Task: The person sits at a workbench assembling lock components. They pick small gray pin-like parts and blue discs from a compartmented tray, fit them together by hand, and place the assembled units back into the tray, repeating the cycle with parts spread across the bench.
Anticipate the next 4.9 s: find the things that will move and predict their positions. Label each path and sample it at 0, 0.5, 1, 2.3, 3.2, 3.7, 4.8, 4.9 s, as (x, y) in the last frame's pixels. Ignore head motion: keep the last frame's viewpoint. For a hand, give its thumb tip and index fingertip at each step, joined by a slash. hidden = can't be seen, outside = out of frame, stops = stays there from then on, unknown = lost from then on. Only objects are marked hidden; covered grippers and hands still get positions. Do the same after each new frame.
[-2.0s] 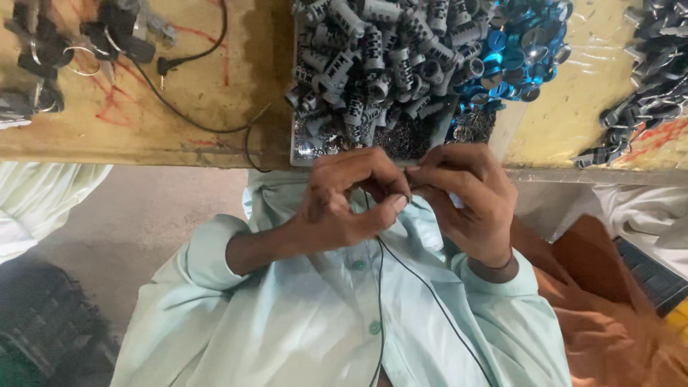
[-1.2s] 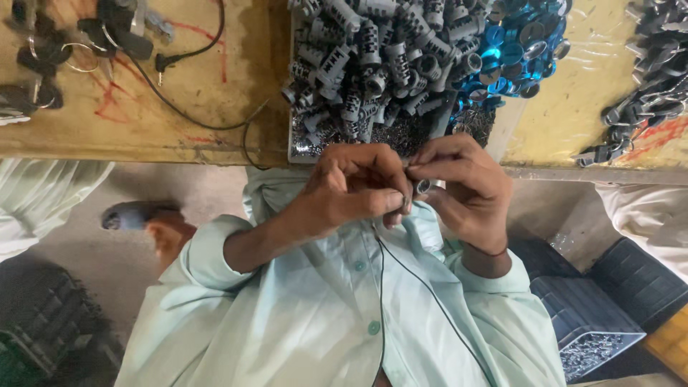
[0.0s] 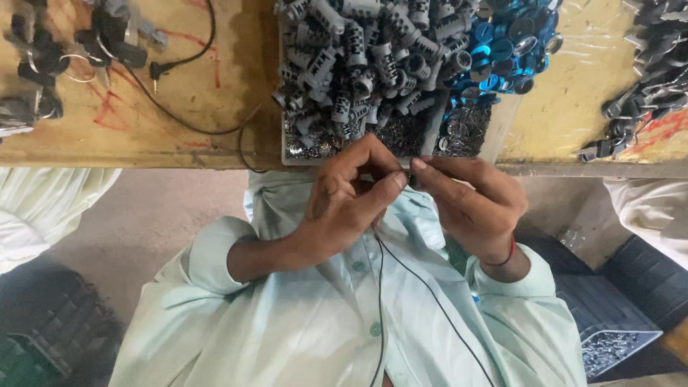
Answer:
gray lock cylinder: (413, 178) (412, 195) hidden (417, 181) (422, 189) hidden (536, 101) (536, 101)
blue metal cap: hidden hidden (473, 138) hidden (432, 193) hidden (547, 98) (547, 98)
pair of black-headed keys on a ring: hidden hidden hidden hidden outside hidden (569, 87) (569, 87)
left hand: (401, 179)/(391, 180) (412, 203)/(417, 181) (407, 201)/(421, 190) (416, 195)/(431, 168) (430, 202)/(445, 177) (419, 221)/(431, 203) (305, 172)/(318, 154) (308, 170)/(324, 142)
right hand: (426, 176)/(419, 167) (408, 195)/(423, 170) (488, 141)/(488, 136) (425, 182)/(432, 170) outside/(681, 148) (433, 214)/(427, 189) (416, 150)/(425, 142) (414, 147)/(421, 138)

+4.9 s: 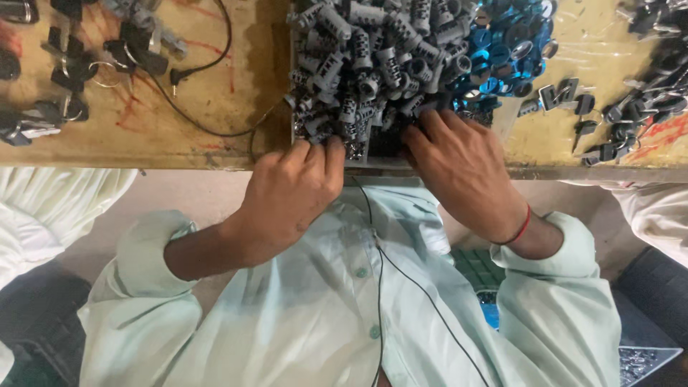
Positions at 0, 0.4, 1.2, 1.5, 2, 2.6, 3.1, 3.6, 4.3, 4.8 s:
left hand: (311, 176)/(326, 149) (316, 175)/(334, 149) (403, 176)/(401, 164) (402, 176)/(409, 162) (403, 186)/(408, 173) (401, 209)/(403, 199) (408, 194)/(409, 183) (408, 185)/(413, 179) (410, 192)/(414, 181) (401, 205)/(405, 196)
right hand: (412, 154)/(419, 144) (411, 154)/(416, 143) (439, 164)/(433, 164) (429, 169)/(422, 162) (425, 175)/(421, 167) (429, 196)/(422, 173) (477, 155)/(485, 144) (423, 190)/(429, 182) (426, 184)/(428, 179) (424, 186)/(432, 174)

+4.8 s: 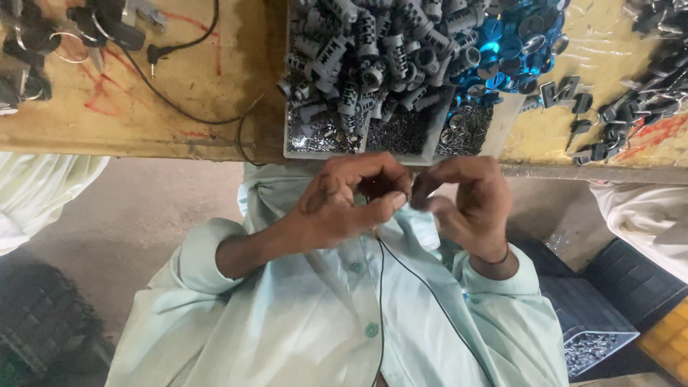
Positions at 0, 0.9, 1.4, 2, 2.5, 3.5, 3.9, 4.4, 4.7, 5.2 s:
gray lock cylinder: (531, 103) (531, 103) (531, 103) (531, 103) (531, 103) (531, 103) (531, 103) (543, 190) (400, 113) hidden
gray lock cylinder: hidden (413, 180) hidden hidden hidden hidden (424, 204) (423, 190) (411, 178) hidden
blue metal cap: (540, 100) (540, 100) (540, 100) (540, 100) (540, 100) (540, 100) (531, 142) (521, 192) (408, 126) hidden
blue metal cap: hidden hidden hidden hidden (485, 128) (450, 181) (433, 207) (434, 193) (421, 180) hidden
pair of black-headed keys on a ring: (559, 90) (559, 90) (559, 90) (559, 90) (559, 90) (559, 90) (559, 90) (487, 188) (425, 153) hidden
left hand: (400, 202)/(403, 192) (402, 188)/(392, 182) (404, 195)/(408, 180) (414, 207)/(422, 198) (418, 207)/(424, 199) (404, 205)/(424, 191) (425, 212)/(441, 189) (416, 194)/(433, 171) (414, 192)/(420, 163) (333, 171)/(335, 151)
right hand: (421, 181)/(432, 169) (427, 176)/(425, 172) (433, 176)/(447, 158) (479, 129)/(480, 121) (489, 136)/(498, 113) (419, 198)/(444, 183) (566, 120)/(576, 94) (467, 186)/(528, 187) (408, 206)/(439, 181) (447, 134)/(453, 122)

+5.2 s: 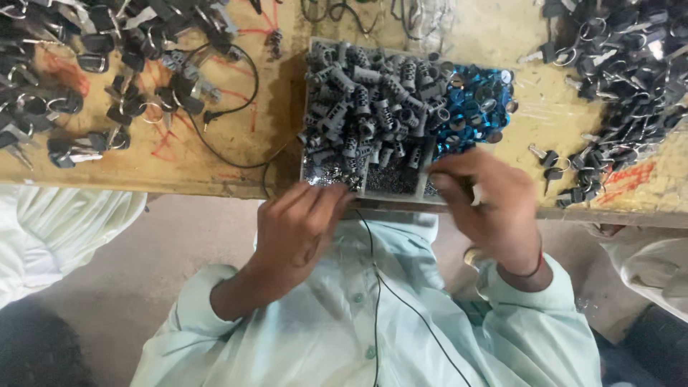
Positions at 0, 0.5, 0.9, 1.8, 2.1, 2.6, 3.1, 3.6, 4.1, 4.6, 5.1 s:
left hand: (340, 212)/(342, 195) (320, 203)/(330, 190) (310, 217)/(326, 196) (355, 203)/(354, 193) (379, 210)/(378, 198) (378, 203)/(383, 191) (384, 204)/(388, 192) (383, 208)/(389, 198) (381, 208)/(384, 201) (398, 210)/(407, 196) (392, 220)/(410, 203)
right hand: (435, 180)/(438, 170) (417, 193)/(414, 183) (414, 194)/(414, 186) unknown

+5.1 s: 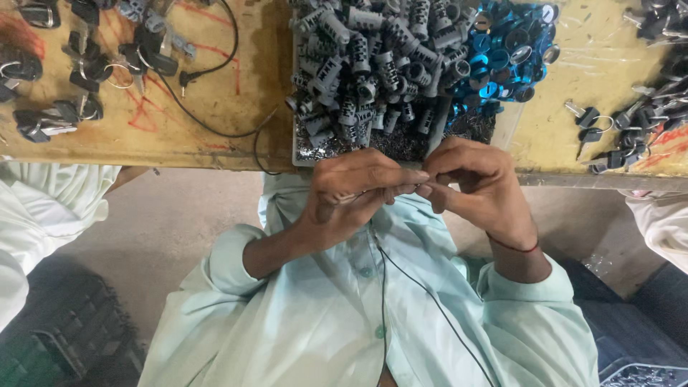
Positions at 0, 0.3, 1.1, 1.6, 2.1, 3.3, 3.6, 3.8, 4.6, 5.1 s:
gray lock cylinder: hidden hidden hidden hidden hidden (418, 184) (412, 184) (414, 200) (418, 189) (411, 202)
blue metal cap: hidden hidden hidden hidden hidden hidden hidden hidden (470, 161) (420, 202)
left hand: (400, 189)/(421, 172) (397, 183)/(401, 165) (405, 186)/(404, 178) (405, 188)/(407, 177) (393, 208)/(396, 198) (401, 198)/(396, 193) (399, 188)/(392, 182) (412, 209)/(413, 184) (399, 207)/(418, 195) (409, 213)/(410, 209)
right hand: (424, 191)/(427, 180) (416, 187)/(422, 171) (471, 155)/(479, 147) (422, 192)/(432, 184) (412, 197)/(414, 181) (439, 184)/(415, 173) (435, 188)/(412, 174) (411, 202)/(421, 174) (471, 180)/(471, 154) (434, 206)/(434, 191)

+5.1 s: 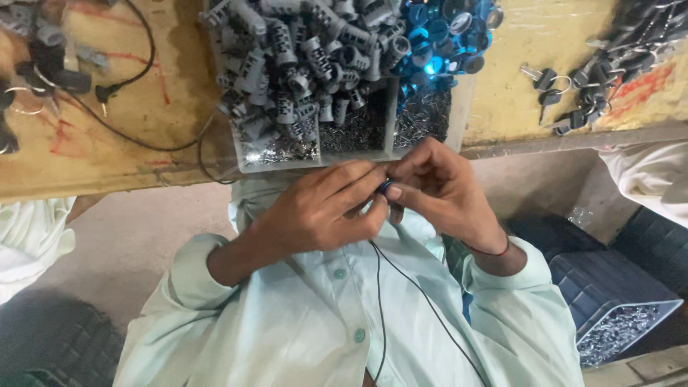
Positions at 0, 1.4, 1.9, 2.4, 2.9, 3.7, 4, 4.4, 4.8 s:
gray lock cylinder: (380, 188) hidden (522, 49) stops
blue metal cap: (386, 188) hidden (518, 63) stops
left hand: (376, 201)/(376, 197) (382, 195)/(393, 170) (269, 177)/(276, 143) (259, 175)/(273, 154) (289, 171)/(290, 153) (358, 159)/(363, 139) (370, 165)/(375, 146) (360, 166)/(357, 155) (356, 164)/(357, 154)
right hand: (403, 190)/(402, 173) (400, 195)/(393, 143) (449, 117)/(452, 94) (389, 156)/(379, 137) (391, 159)/(376, 126) (392, 147)/(390, 146) (390, 154)/(383, 154) (375, 154)/(388, 129) (434, 132)/(441, 124)

